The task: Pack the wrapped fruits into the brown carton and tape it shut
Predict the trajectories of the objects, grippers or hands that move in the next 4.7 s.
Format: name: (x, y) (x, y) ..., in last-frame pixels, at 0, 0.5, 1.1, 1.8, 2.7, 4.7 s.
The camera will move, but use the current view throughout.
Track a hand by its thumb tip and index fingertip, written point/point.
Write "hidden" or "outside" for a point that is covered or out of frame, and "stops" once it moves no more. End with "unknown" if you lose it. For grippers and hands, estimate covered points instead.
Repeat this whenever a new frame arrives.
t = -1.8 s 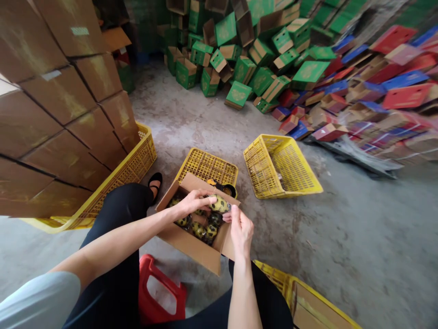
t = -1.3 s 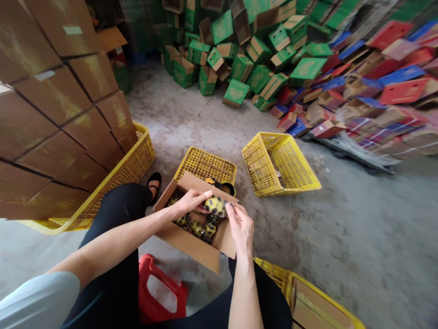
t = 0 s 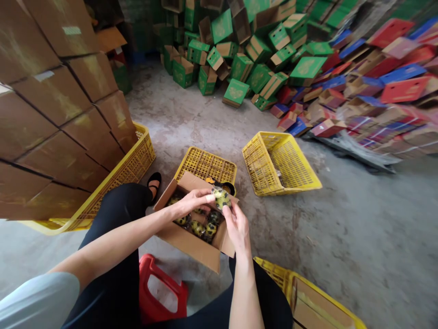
left hand: (216, 196)/(220, 197) (218, 205)/(214, 193) (219, 218)/(221, 196) (219, 214)/(221, 198) (217, 203)/(215, 183) (216, 197)/(216, 194)
right hand: (225, 206)/(223, 198) (224, 205)/(220, 201) (235, 204)/(231, 205) (233, 204)/(231, 204) (223, 207)/(225, 195) unknown

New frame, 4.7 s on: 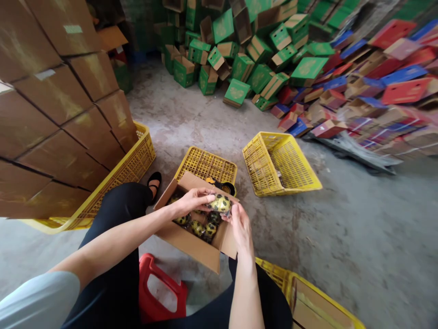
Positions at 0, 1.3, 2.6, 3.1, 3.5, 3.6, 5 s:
yellow fruit in black-dotted wrapper: (220, 204) (216, 216) (215, 228) stops
yellow fruit in black-dotted wrapper: hidden (198, 208) (214, 205) (218, 207) (216, 201) (215, 200) (221, 199)
left hand: (216, 196)/(217, 194) (201, 198)/(206, 199) (211, 191)/(209, 193) (217, 198)/(216, 196) (214, 191)/(211, 194) (213, 190)/(210, 192) (213, 191)/(211, 179)

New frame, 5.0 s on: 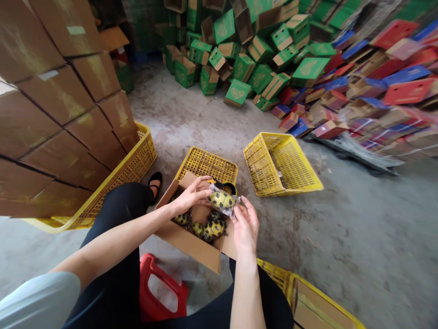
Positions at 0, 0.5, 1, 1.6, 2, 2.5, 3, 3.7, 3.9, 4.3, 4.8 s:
yellow fruit in black-dotted wrapper: (222, 199) (226, 200) (221, 196) (221, 205) (221, 204) (219, 200) (217, 202) (219, 207) (216, 206) (214, 210) (212, 219)
left hand: (214, 192)/(212, 180) (218, 204)/(213, 198) (214, 191)/(208, 192) (217, 192)/(214, 192) (219, 199)/(220, 195) (216, 192)/(215, 190) (217, 191)/(213, 196) (220, 201)/(217, 203) (218, 196)/(213, 202) (214, 192)/(210, 204) (198, 218)/(202, 218)
right hand: (235, 206)/(241, 197) (238, 207)/(241, 206) (231, 206)/(232, 201) (235, 206)/(235, 208) (234, 205)/(234, 207) (225, 207)/(234, 192) (225, 206)/(227, 196) (232, 202)/(223, 214) (229, 203)/(223, 215) (224, 206)/(228, 226) (217, 210)/(222, 228)

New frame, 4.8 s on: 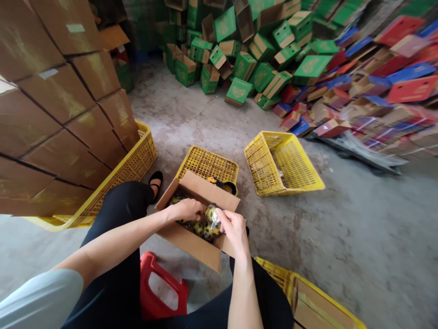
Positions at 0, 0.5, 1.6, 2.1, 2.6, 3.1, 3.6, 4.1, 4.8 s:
yellow fruit in black-dotted wrapper: (212, 218) (205, 215) (200, 212) stops
yellow fruit in black-dotted wrapper: hidden hidden hidden (212, 210) (214, 214) (217, 196) (216, 200) stops
left hand: (198, 217)/(202, 217) (187, 213)/(190, 215) (190, 202)/(193, 201) (209, 201)/(211, 195) (217, 198)/(212, 208) (211, 185)/(213, 187) (214, 189)/(216, 191) (212, 186)/(213, 189) (214, 190)/(213, 194)
right hand: (217, 209)/(222, 227) (212, 216)/(211, 223) (215, 214)/(211, 215) (222, 205)/(219, 206) (224, 203)/(221, 206) (224, 203)/(222, 197) (224, 203)/(223, 198) (230, 202)/(230, 203) (224, 205)/(221, 202)

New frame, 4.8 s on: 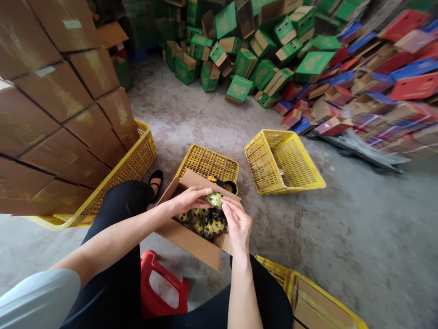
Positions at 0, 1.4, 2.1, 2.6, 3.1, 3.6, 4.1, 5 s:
yellow fruit in black-dotted wrapper: (215, 199) (219, 202) (219, 202) (218, 200) (220, 204) stops
left hand: (214, 189)/(213, 194) (215, 191)/(211, 196) (216, 194)/(216, 194) (218, 204)/(218, 188) (218, 204)/(220, 196) (220, 207)/(221, 196) (219, 199)/(221, 197) (218, 200)/(220, 194)
right hand: (224, 204)/(221, 201) (234, 202)/(235, 201) (233, 206)/(234, 206) (229, 203)/(232, 194) (231, 203)/(234, 196) (233, 203)/(232, 204) (235, 201)/(234, 203) (230, 203)/(230, 194)

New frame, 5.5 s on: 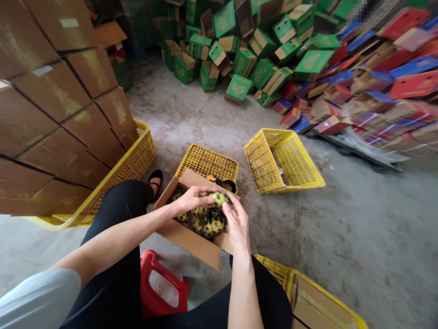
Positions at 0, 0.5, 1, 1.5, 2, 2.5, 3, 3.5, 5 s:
yellow fruit in black-dotted wrapper: (219, 199) (220, 200) (218, 199) (221, 198) (220, 206) (218, 203) (220, 203) (219, 201) (215, 213)
left hand: (217, 199)/(219, 190) (217, 195)/(219, 191) (215, 188)/(219, 190) (216, 198)/(216, 182) (218, 198)/(220, 195) (217, 192)/(213, 198) (211, 184)/(216, 198) (216, 197)/(218, 193) (186, 216)/(189, 214)
right hand: (224, 202)/(227, 192) (227, 200)/(226, 193) (227, 199)/(226, 193) (229, 203)/(235, 190) (232, 200)/(229, 200) (232, 200)/(230, 200) (234, 200)/(233, 201) (233, 200)/(228, 197) (221, 207)/(219, 201)

